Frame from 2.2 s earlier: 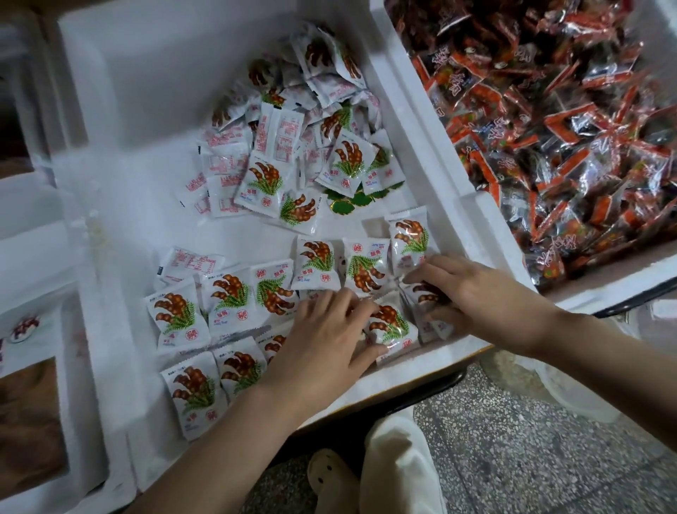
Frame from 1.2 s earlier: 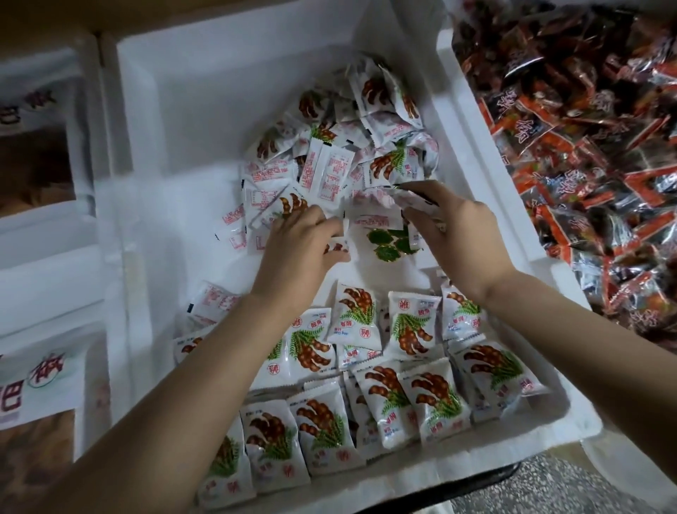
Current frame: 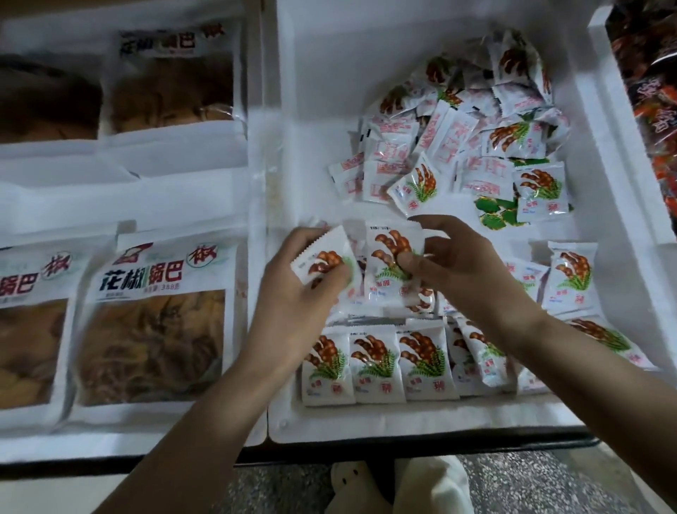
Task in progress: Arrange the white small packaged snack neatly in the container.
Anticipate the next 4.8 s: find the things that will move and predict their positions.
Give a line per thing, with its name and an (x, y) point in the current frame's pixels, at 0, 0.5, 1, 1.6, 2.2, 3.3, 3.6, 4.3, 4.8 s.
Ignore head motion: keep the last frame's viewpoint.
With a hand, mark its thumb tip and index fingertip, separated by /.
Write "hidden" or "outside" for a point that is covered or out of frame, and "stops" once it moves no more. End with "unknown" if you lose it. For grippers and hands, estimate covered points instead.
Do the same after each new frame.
white snack packet: (323, 261) (231, 257) (278, 263) (379, 279) (368, 289) stops
white snack packet: (394, 260) (316, 280) (322, 288) stops
white snack packet: (418, 185) (418, 185) (418, 185) (418, 185) (418, 185) (416, 282) (441, 218) (415, 283) (414, 290)
white snack packet: (383, 178) (383, 178) (383, 178) (383, 178) (383, 178) (364, 170) (353, 191) (371, 218) (468, 222)
left hand: (352, 264)/(351, 242) (266, 250)/(258, 229) (300, 254)/(292, 235) (326, 309)/(337, 272) (371, 204)/(364, 179) (366, 154)/(369, 150) (357, 173)/(356, 189) (373, 202)/(373, 192) (441, 206)/(437, 216)
right hand: (394, 253)/(404, 216) (309, 266)/(320, 238) (324, 248)/(322, 218) (387, 261)/(394, 248) (403, 211)/(426, 156) (400, 268)/(404, 261) (432, 224)/(441, 212) (409, 296)/(399, 252) (458, 236)/(456, 220)

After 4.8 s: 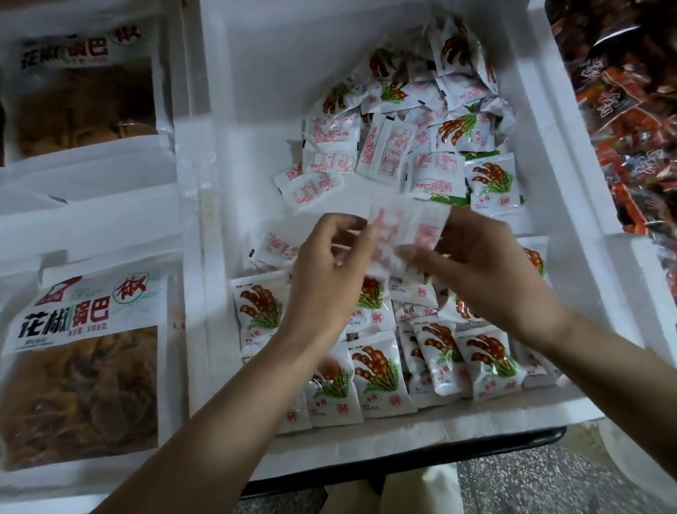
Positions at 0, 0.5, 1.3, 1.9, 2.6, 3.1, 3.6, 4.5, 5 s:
white snack packet: (407, 233) (407, 268) (432, 265) (428, 283) (426, 277) stops
white snack packet: (275, 253) (275, 253) (275, 253) (275, 253) (275, 253) (268, 247) (371, 209) (471, 220) (499, 260)
left hand: (378, 217)/(379, 227) (416, 266)/(431, 245) (398, 253)/(401, 229) (394, 252)/(393, 255) (287, 291)/(290, 267) (281, 303)/(281, 281) (344, 269)/(342, 256) (387, 269)/(387, 235) (449, 277)/(439, 233)
right hand: (399, 248)/(396, 230) (439, 300)/(418, 262) (432, 246)/(427, 234) (416, 258)/(413, 247) (339, 235)/(331, 214) (269, 252)/(289, 253) (365, 199)/(377, 198) (464, 216)/(472, 188) (487, 246)/(504, 244)

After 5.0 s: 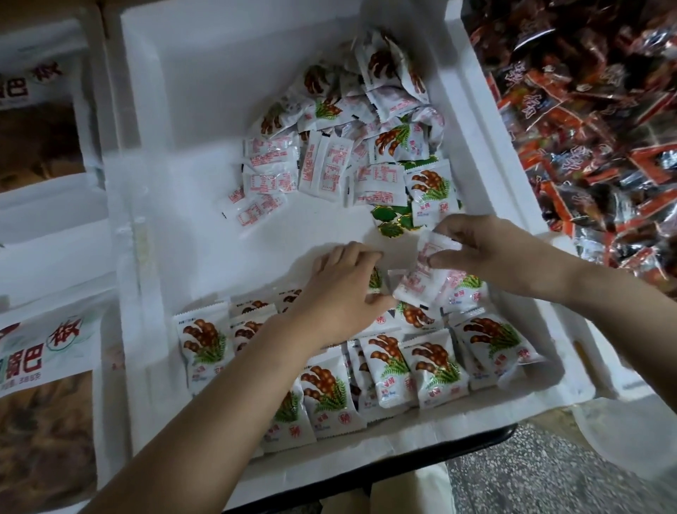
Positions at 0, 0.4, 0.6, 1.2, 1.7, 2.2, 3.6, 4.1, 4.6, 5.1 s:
white snack packet: (428, 270) (421, 253) (416, 246) (442, 283) (425, 292) (414, 303) (402, 279) stops
white snack packet: (326, 165) (326, 165) (326, 165) (326, 165) (326, 165) (326, 165) (332, 197) (379, 257) (395, 278) (397, 293)
white snack packet: (378, 184) (378, 184) (378, 184) (378, 184) (378, 184) (378, 184) (389, 184) (420, 260) (471, 276) (462, 286)
left hand: (392, 287)/(383, 243) (410, 213)/(425, 242) (410, 236)/(409, 228) (435, 269)/(416, 238) (401, 292)/(381, 262) (400, 328)/(389, 267) (335, 179)/(323, 162) (426, 254)/(402, 220) (408, 256)/(405, 228) (411, 269)/(405, 245)
right hand: (419, 257)/(436, 253) (429, 272)/(442, 269) (429, 286)/(430, 269) (428, 291)/(422, 251) (414, 278)/(413, 251) (421, 293)/(388, 245) (417, 161)/(406, 155) (426, 264)/(423, 249) (476, 254)/(465, 235) (497, 269)/(476, 251)

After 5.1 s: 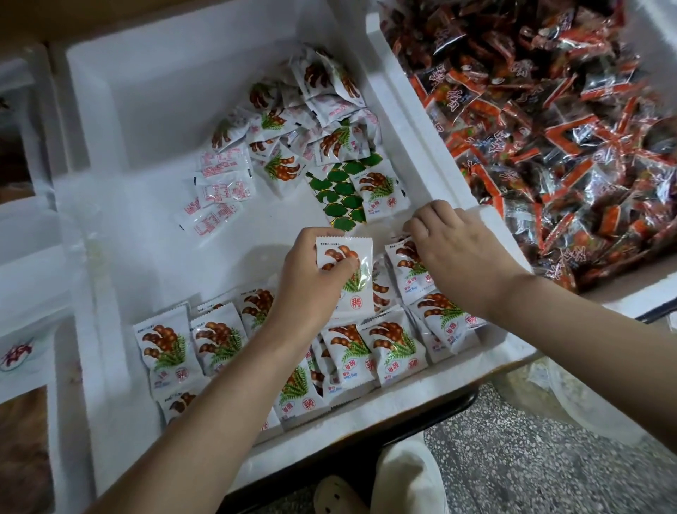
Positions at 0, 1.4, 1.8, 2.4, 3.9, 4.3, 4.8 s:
white snack packet: (345, 276) (446, 313) (437, 319) (439, 313) stops
left hand: (355, 251)/(347, 230) (397, 309)/(382, 286) (362, 284)/(364, 255) (336, 291)/(317, 237) (350, 320)/(346, 276) (349, 320)/(348, 272) (325, 237)/(323, 203)
right hand: (436, 244)/(420, 232) (479, 283)/(427, 259) (406, 281)/(408, 267) (330, 268)/(325, 216) (359, 336)/(345, 308) (360, 329)/(344, 323) (361, 212)/(356, 178)

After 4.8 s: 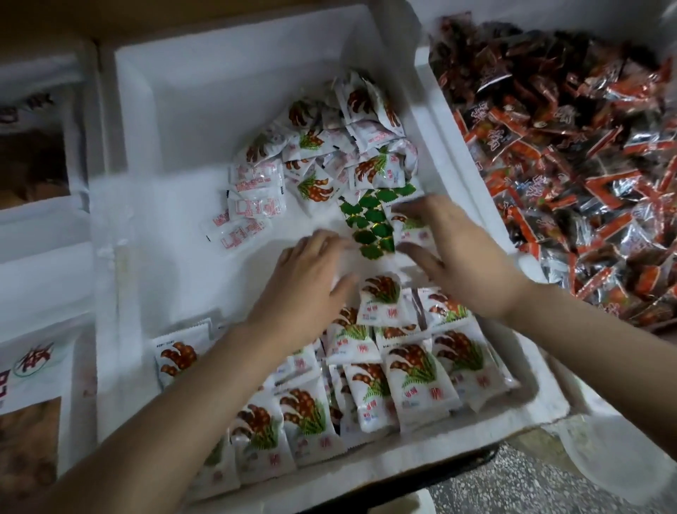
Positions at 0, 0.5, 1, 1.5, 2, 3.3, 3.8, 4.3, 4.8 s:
white snack packet: hidden hidden (334, 191) (330, 186) (227, 277) (185, 300) (202, 387) (139, 452) (164, 475)
white snack packet: (256, 201) (265, 221) (273, 239) (231, 257) (200, 276) (129, 318) (42, 368) (3, 410) (7, 435)
white snack packet: hidden hidden hidden hidden (197, 278) (122, 323) (14, 362) outside outside
left hand: (358, 268)/(358, 231) (299, 200)/(277, 170) (284, 262)/(276, 238) (257, 256)/(242, 238) (242, 263)/(248, 251) (177, 305)/(164, 288) (78, 337)/(67, 324) (49, 372)/(39, 347) (48, 392)/(36, 367)
right hand: (398, 246)/(396, 211) (328, 167)/(361, 91) (338, 224)/(336, 167) (341, 185)/(341, 166) (250, 280)/(260, 269) (192, 281)/(248, 300) (210, 384)/(224, 344) (174, 455)/(170, 406) (181, 447)/(171, 427)

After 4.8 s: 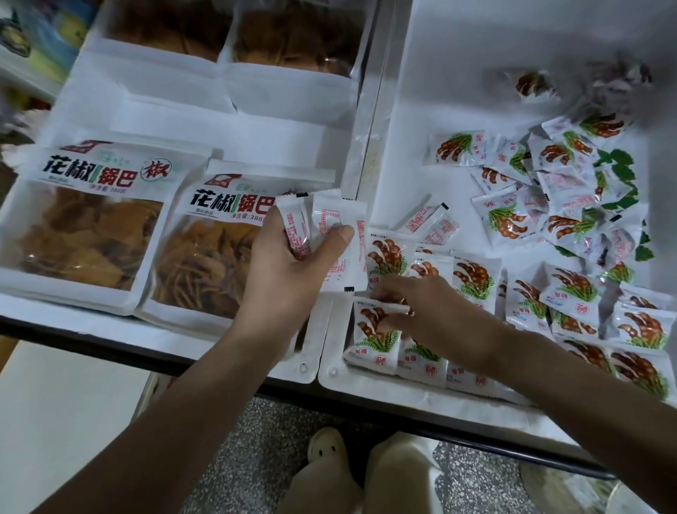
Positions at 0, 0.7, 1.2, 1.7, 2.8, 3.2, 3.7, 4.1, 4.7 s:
white snack packet: (378, 334) (392, 338) stops
white snack packet: (341, 242) (426, 288) (439, 299) (462, 329) (439, 350) stops
white snack packet: (295, 225) (370, 275) (403, 298) (389, 254) (435, 311) (499, 324) (531, 332) (478, 360) (478, 360)
white snack packet: (623, 235) (623, 235) (623, 235) (623, 235) (623, 235) (623, 235) (623, 235) (623, 235) (604, 235)
left hand: (345, 227)/(333, 204) (419, 286)/(401, 263) (427, 255)/(442, 255) (412, 255)/(413, 226) (419, 283)/(440, 281) (505, 304)/(504, 308) (505, 342)/(485, 323) (453, 350)/(447, 317) (523, 247)/(526, 216)
right hand: (372, 323)/(364, 304) (410, 311)/(413, 284) (447, 306)/(451, 284) (456, 331)/(468, 298) (462, 314)/(470, 270) (527, 313)/(507, 309) (543, 312)/(538, 316) (480, 333)/(466, 314) (581, 248)/(615, 214)

